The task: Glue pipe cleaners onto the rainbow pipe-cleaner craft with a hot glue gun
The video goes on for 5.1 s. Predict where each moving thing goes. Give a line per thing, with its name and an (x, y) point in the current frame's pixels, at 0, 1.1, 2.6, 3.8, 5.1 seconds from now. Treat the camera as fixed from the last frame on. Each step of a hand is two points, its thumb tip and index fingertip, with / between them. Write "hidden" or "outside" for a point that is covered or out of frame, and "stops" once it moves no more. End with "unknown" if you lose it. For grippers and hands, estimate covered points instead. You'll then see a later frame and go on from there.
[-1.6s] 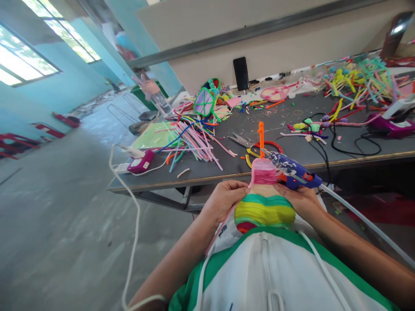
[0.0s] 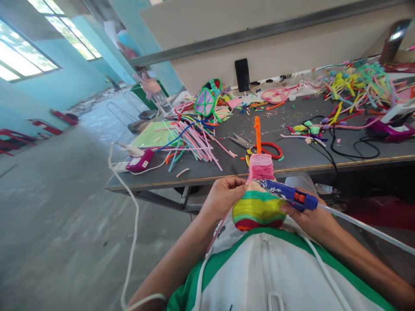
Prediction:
rainbow pipe-cleaner craft: (260, 199) (259, 200) (261, 201) (263, 203) (276, 171)
blue hot glue gun: (290, 195) (290, 198) (290, 202) (294, 199) (317, 206)
pink pipe cleaner: (226, 218) (225, 219) (223, 224) (224, 224) (265, 179)
left hand: (252, 187)/(251, 187) (252, 187)/(251, 187) (256, 190)/(255, 187) (256, 190)/(255, 190) (258, 187)/(263, 189)
right hand: (280, 205)/(286, 206) (283, 207)/(283, 206) (277, 209)/(286, 211) (281, 205)/(289, 206) (309, 210)/(312, 205)

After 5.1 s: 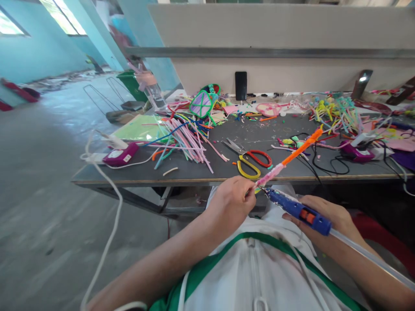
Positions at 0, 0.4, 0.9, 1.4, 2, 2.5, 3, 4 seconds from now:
rainbow pipe-cleaner craft: (267, 177) (267, 178) (267, 179) (267, 180) (267, 179) (265, 181) (259, 199) (258, 202)
blue hot glue gun: (300, 212) (301, 209) (298, 210) (308, 207) (298, 209) (294, 209) (303, 201) (294, 200)
right hand: (293, 215)/(295, 210) (288, 213)/(294, 209) (286, 214)/(292, 212) (292, 209)/(300, 208) (284, 213)/(291, 211) (282, 214)/(291, 214) (284, 205)/(291, 202) (278, 208)/(282, 207)

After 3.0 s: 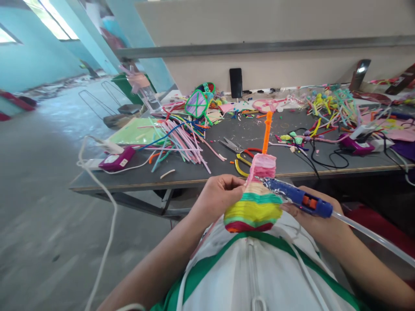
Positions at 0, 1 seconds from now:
blue hot glue gun: (301, 198) (291, 198)
right hand: (282, 204)/(289, 200) (276, 206)/(280, 205)

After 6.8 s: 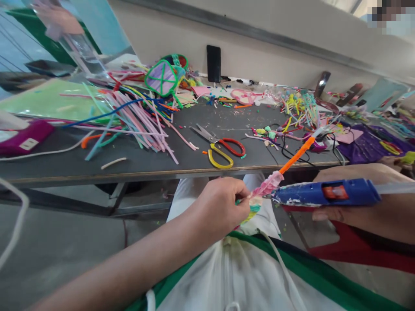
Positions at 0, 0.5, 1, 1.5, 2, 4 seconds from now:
blue hot glue gun: (324, 194) (317, 188) (314, 187) (313, 188) hidden (322, 182)
left hand: (244, 201)/(248, 204) (250, 204)/(252, 207) (249, 204)/(251, 208) (251, 204)/(252, 208) (258, 200)/(253, 207) (245, 203)/(251, 205)
right hand: (309, 208)/(326, 205) (309, 203)/(309, 192) stops

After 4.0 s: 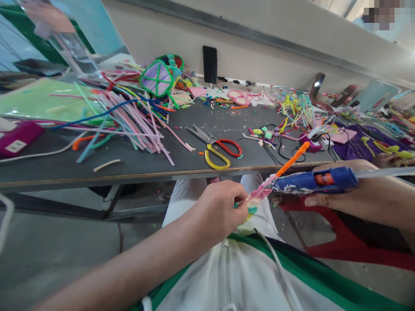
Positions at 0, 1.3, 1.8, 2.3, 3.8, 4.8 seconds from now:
rainbow pipe-cleaner craft: (255, 200) (250, 203) (248, 203) (232, 202) (208, 185) (199, 187)
blue hot glue gun: (314, 181) (287, 190) (286, 188) (306, 167) (255, 144) (234, 142)
pink pipe cleaner: (250, 196) (247, 196) (246, 194) (171, 235) (164, 207) (156, 212)
left hand: (240, 204)/(246, 206) (239, 201)/(243, 204) (240, 200)/(241, 203) (232, 191)/(229, 193) (192, 173)/(192, 173) (182, 176)/(183, 175)
right hand: (302, 199)/(301, 185) (282, 210)/(286, 197) (280, 207)/(279, 198) (287, 183)/(292, 183) (245, 147)/(249, 154) (227, 139)/(238, 150)

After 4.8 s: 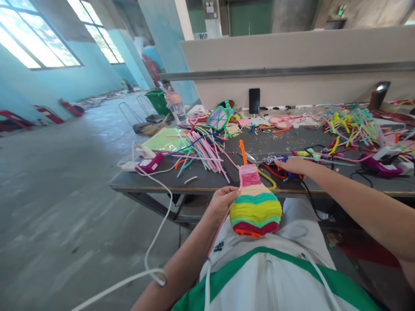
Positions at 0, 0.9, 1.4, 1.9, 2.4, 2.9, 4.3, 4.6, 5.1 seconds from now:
rainbow pipe-cleaner craft: (254, 204) (264, 206) (270, 211) (269, 212) (269, 213) (269, 213) (271, 215) (274, 218) (277, 218)
pink pipe cleaner: (224, 219) (231, 227) (236, 233) (237, 233) (238, 233) (238, 234) (231, 233) (232, 239) (234, 241)
left hand: (242, 192)/(241, 192) (253, 195)/(252, 195) (262, 201)/(261, 201) (264, 204)/(263, 200) (263, 204)/(262, 201) (263, 202)/(262, 201) (271, 202)/(270, 197) (273, 205)/(263, 181) (276, 208)/(265, 182)
right hand: (273, 162)/(284, 171) (264, 199)/(265, 185) (262, 198)/(267, 180) (262, 198)/(269, 180) (262, 197)/(269, 180) (262, 197)/(270, 179) (272, 195)/(268, 193) (275, 199)/(278, 204) (278, 197)/(279, 203)

